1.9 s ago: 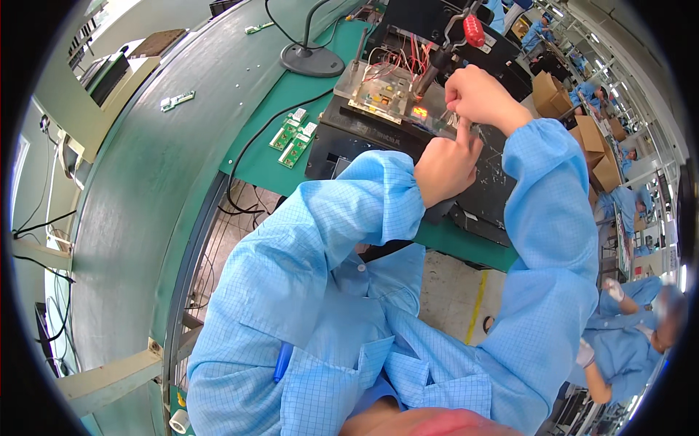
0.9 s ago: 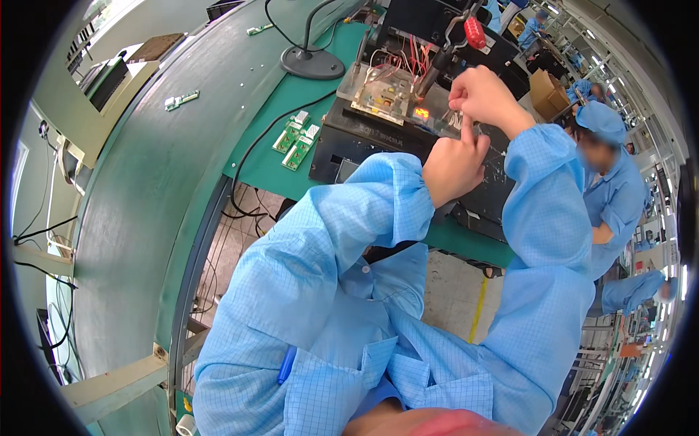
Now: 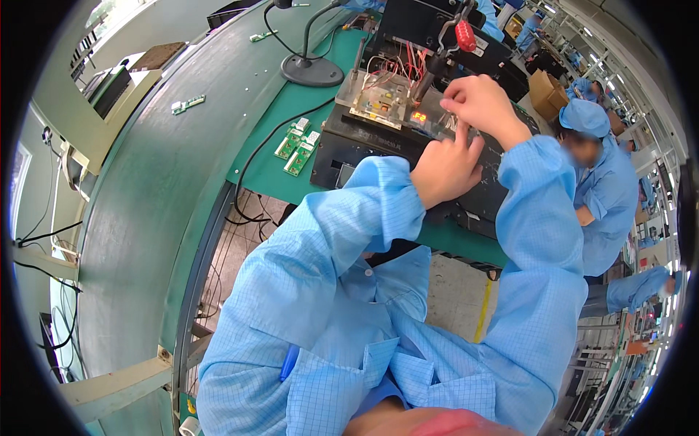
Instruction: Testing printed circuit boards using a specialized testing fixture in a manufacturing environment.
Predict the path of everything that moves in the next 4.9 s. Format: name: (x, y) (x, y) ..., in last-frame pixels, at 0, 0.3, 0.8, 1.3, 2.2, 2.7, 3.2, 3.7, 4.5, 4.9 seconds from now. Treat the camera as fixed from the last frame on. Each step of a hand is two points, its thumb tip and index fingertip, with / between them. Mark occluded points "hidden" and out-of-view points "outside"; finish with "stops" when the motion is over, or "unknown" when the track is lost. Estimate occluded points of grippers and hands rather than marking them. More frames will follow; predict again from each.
left hand: (474, 169)/(469, 148) (444, 193)/(440, 185) (408, 174)/(413, 164) (379, 112)/(387, 96) (435, 143)/(461, 95) (436, 140)/(459, 91) (434, 139)/(459, 94) (433, 139)/(459, 92) (438, 139)/(449, 101) (438, 139)/(447, 101)
right hand: (447, 103)/(450, 96) (448, 51)/(468, 17) (465, 64)/(472, 36) (480, 151)/(490, 133) (459, 156)/(475, 128) (459, 147)/(477, 118) (463, 116)/(464, 106) (462, 114)/(460, 109) stops

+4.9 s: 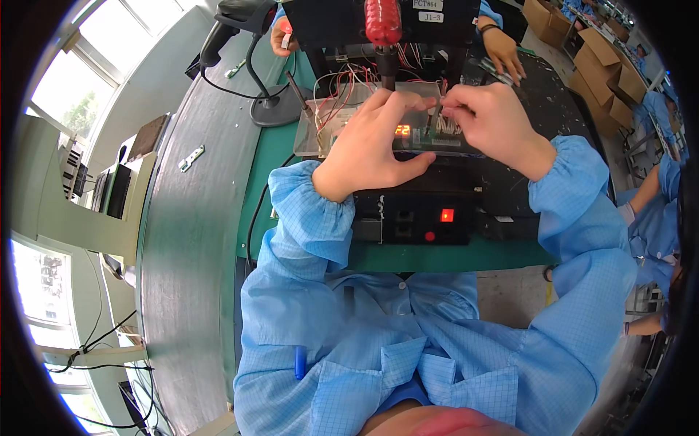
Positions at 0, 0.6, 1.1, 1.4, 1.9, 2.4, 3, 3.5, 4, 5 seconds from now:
red-handled clamp lever: (382, 21) (382, 21) (382, 21) (382, 21) (382, 21) (382, 21) (382, 21) (375, 16) (367, 11) (393, 18)
clear acrylic press plate: (392, 120) (392, 120) (392, 120) (392, 120) (392, 120) (392, 120) (392, 120) (393, 108) (403, 130) (389, 125)
left hand: (426, 157)/(421, 105) (426, 155)/(425, 103) (426, 156)/(425, 103) (426, 156)/(425, 104) (426, 158)/(430, 104) (422, 157)/(428, 89) (376, 79)/(340, 34) unknown
right hand: (452, 109)/(447, 104) (451, 109)/(449, 105) (451, 109)/(450, 105) (451, 109)/(449, 106) (459, 109)/(451, 99) (493, 145)/(496, 117) (491, 142)/(492, 119) (504, 132)/(501, 115) (507, 129)/(499, 116) (468, 149)/(468, 112)

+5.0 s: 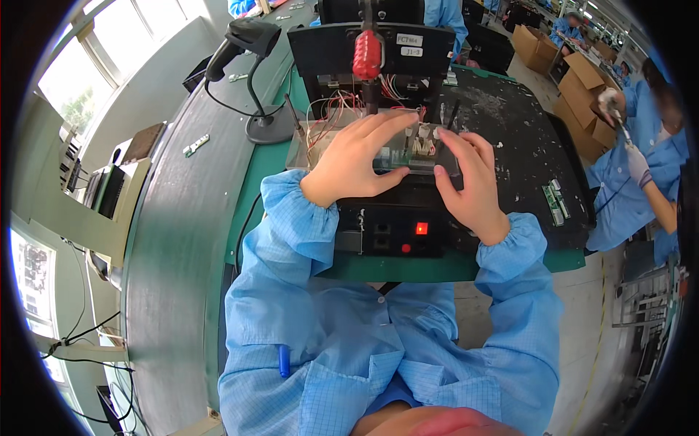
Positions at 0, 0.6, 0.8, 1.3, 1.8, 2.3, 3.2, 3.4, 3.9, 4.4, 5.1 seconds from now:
left hand: (403, 170)/(415, 116) (404, 171)/(417, 111) (406, 173)/(417, 109) (414, 191)/(408, 103) (414, 201)/(410, 106) (414, 200)/(410, 107) (416, 194)/(412, 107) (416, 193)/(413, 105) (415, 193)/(412, 105) (415, 193)/(411, 108) (413, 192)/(408, 111)
right hand: (443, 167)/(442, 134) (437, 156)/(436, 106) (428, 168)/(429, 113) (421, 182)/(424, 115) (420, 184)/(425, 115) (419, 180)/(425, 111) (426, 173)/(433, 104) (422, 182)/(428, 114) (412, 175)/(427, 109) (418, 177)/(425, 109) (408, 176)/(421, 108)

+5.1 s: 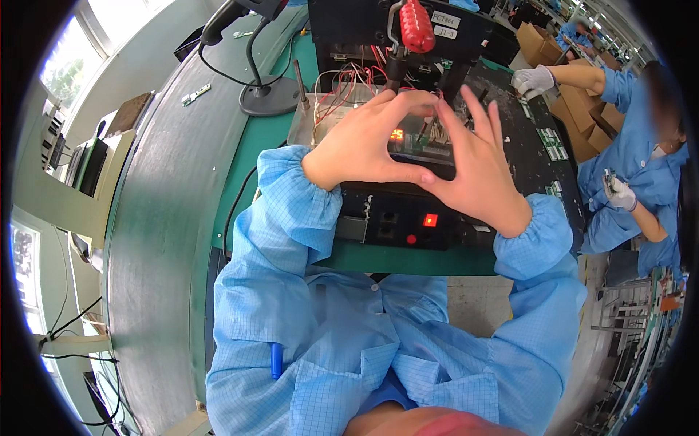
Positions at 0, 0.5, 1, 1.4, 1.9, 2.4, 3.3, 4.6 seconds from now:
left hand: (426, 183)/(429, 96) (432, 185)/(435, 96) (423, 173)/(432, 112) (425, 173)/(431, 110) (421, 168)/(432, 109) (419, 167)/(432, 110) (419, 164)/(430, 105) (255, 127)/(275, 125)
right hand: (421, 165)/(445, 95) (434, 146)/(443, 113) (418, 156)/(442, 115) (417, 155)/(442, 114) (414, 156)/(442, 113) (415, 157)/(441, 114) (416, 154)/(440, 112) (425, 151)/(442, 114)

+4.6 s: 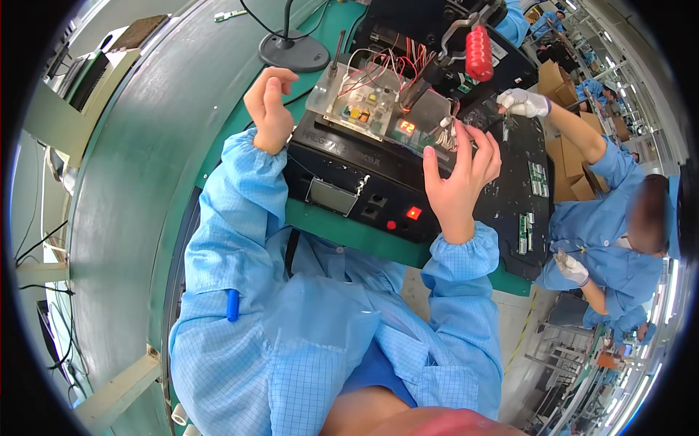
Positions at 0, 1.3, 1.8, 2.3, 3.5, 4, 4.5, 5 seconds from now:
green circuit board: (424, 140) (422, 142) (417, 142) (387, 246) (278, 232) (184, 230) (251, 230) (450, 246)
left hand: (274, 77)/(294, 80) (405, 154)/(410, 133) (390, 136)/(395, 122) (359, 246)/(369, 233) (272, 237)/(273, 221) (187, 256)/(178, 248) (238, 241)/(237, 239) (290, 216)/(303, 223)
right hand: (428, 150)/(456, 123) (564, 61)/(549, 57) (461, 244)/(457, 240) (399, 248)/(398, 232) (283, 242)/(286, 229) (208, 252)/(203, 246) (255, 257)/(252, 248) (425, 247)/(418, 241)

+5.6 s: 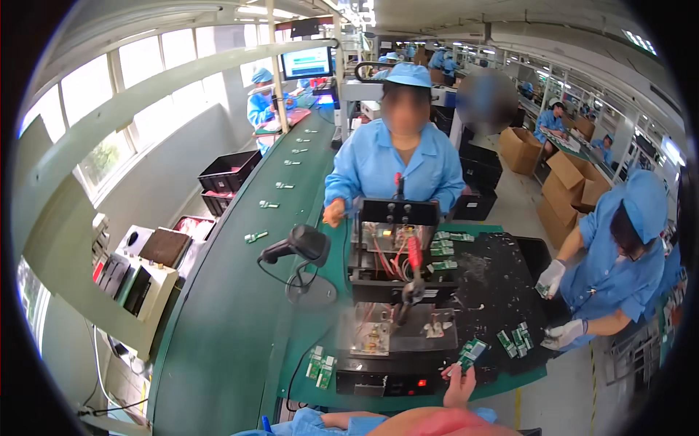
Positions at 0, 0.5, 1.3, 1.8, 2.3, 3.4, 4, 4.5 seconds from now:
green circuit board: (469, 354) (491, 340) (483, 335) (469, 390) (299, 344) (308, 344) stops
green circuit board: (507, 343) (507, 343) (507, 343) (507, 343) (507, 343) (491, 344) (442, 365) (406, 337)
right hand: (458, 366)/(453, 366) (479, 355)/(473, 356) (473, 349)/(467, 350) (449, 402)/(444, 398) (400, 417)/(398, 406) (491, 351)/(489, 341) (448, 361)/(448, 354) (405, 333)/(403, 325)

